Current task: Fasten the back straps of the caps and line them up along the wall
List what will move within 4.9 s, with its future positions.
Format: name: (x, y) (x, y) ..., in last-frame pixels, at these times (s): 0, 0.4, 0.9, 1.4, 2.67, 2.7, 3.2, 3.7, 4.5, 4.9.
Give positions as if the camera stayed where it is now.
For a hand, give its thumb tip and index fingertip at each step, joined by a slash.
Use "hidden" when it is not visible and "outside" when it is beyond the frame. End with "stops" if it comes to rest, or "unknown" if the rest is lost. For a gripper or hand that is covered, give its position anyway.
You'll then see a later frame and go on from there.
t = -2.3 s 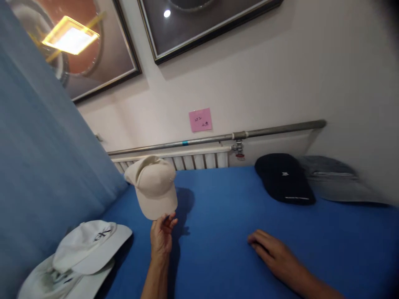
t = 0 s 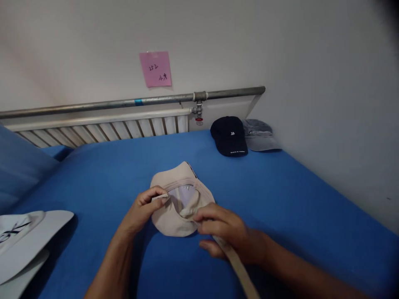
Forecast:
beige baseball cap: (181, 199) (182, 201) (188, 214) (191, 214) (196, 214) stops
left hand: (167, 200)/(168, 200) (168, 214)/(171, 213) (175, 218)/(175, 216) (179, 213)/(179, 214) (181, 216)/(182, 206) (181, 216)/(182, 206) (182, 215)/(182, 208) (182, 209)/(184, 206) (186, 209)/(185, 208) (187, 209)/(184, 206)
right hand: (202, 242)/(199, 235) (197, 219)/(196, 221) (194, 214)/(193, 223) (197, 210)/(195, 214) (194, 212)/(197, 215) (194, 212)/(196, 215) (193, 216)/(195, 218) (193, 214)/(194, 217) (192, 217)/(194, 212) (197, 222)/(196, 211)

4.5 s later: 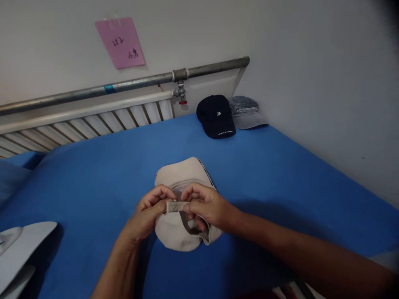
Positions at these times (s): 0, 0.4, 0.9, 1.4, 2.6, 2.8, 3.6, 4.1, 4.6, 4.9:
left hand: (172, 200)/(173, 199) (173, 201)/(171, 198) (174, 208)/(171, 206) (177, 203)/(173, 203) (166, 202)/(176, 204) (175, 212)/(175, 216) (175, 218)/(174, 217) (176, 217)/(175, 216) (171, 221)/(165, 218) (174, 217)/(171, 218)
right hand: (180, 207)/(182, 201) (185, 211)/(183, 201) (186, 219)/(183, 207) (187, 213)/(186, 208) (180, 218)/(183, 205) (179, 221)/(180, 207) (177, 219)/(191, 224) (177, 213)/(193, 219) (180, 207)/(184, 208) (176, 218)/(163, 209)

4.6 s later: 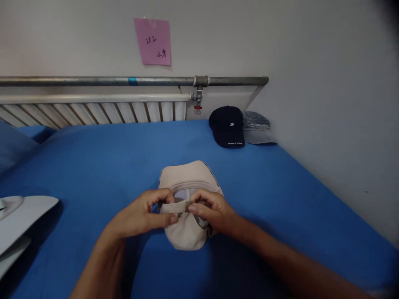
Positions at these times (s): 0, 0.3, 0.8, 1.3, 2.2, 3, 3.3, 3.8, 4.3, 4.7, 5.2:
left hand: (179, 216)/(173, 213) (184, 214)/(179, 214) (185, 214)/(183, 214) (181, 214)/(180, 214) (185, 218)/(187, 217) (185, 209)/(184, 199) (187, 209)/(184, 198) (188, 207)/(184, 198) (187, 204)/(182, 196) (186, 203)/(180, 197) (186, 203)/(177, 200)
right hand: (189, 206)/(192, 207) (186, 215)/(176, 203) (187, 212)/(182, 212) (192, 211)/(194, 214) (191, 213)/(191, 217) (197, 208)/(196, 213) (200, 208)/(199, 213) (200, 206)/(198, 212) (196, 202)/(194, 205) (195, 205)/(195, 207) (195, 206)/(196, 210)

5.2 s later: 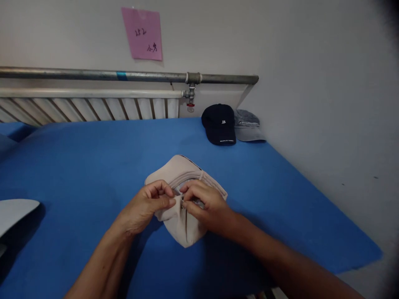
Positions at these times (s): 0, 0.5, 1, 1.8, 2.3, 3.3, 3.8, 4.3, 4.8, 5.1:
left hand: (177, 200)/(169, 197) (175, 202)/(166, 199) (177, 203)/(168, 200) (171, 203)/(168, 201) (175, 207)/(176, 209) (175, 196)/(179, 195) (174, 217)/(176, 214) (176, 217)/(174, 215) (178, 216)/(181, 214) (176, 222)/(179, 209)
right hand: (186, 203)/(187, 207) (183, 207)/(183, 194) (183, 204)/(183, 203) (184, 206)/(184, 208) (180, 210)/(180, 209) (191, 201)/(183, 196) (198, 203)/(194, 199) (200, 199)/(196, 197) (194, 209)/(188, 200) (189, 217)/(184, 213)

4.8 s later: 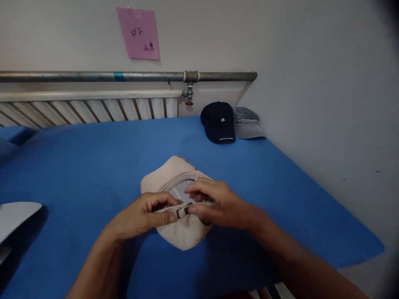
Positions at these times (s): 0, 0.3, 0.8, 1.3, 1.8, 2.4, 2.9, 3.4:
beige baseball cap: (178, 201) (180, 201) (178, 202) (179, 199) (177, 202) (177, 202) (181, 200) (172, 165)
left hand: (178, 215)/(180, 213) (176, 221)/(179, 208) (173, 228)/(178, 210) (181, 212)/(178, 214) (175, 215)/(169, 223) (173, 216)/(163, 224) (168, 219)/(174, 198) (146, 185)/(145, 175)
right hand: (193, 208)/(188, 199) (188, 216)/(183, 212) (188, 215)/(184, 213) (193, 206)/(190, 205) (191, 214)/(189, 211) (187, 212)/(190, 218) (201, 203)/(205, 205) (228, 154)/(220, 156)

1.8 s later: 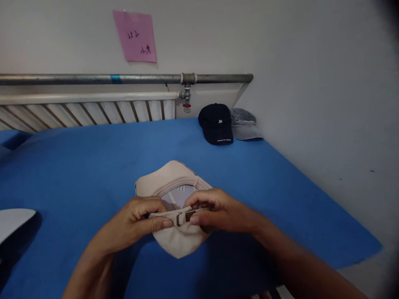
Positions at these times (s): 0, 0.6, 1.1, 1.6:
beige baseball cap: (175, 207) (175, 207) (179, 204) (169, 169)
left hand: (173, 220)/(167, 229) (171, 221)/(161, 230) (165, 224)/(172, 202) (143, 190)/(142, 180)
right hand: (190, 219)/(188, 216) (185, 218)/(188, 223) (199, 208)/(204, 209) (225, 157)/(218, 159)

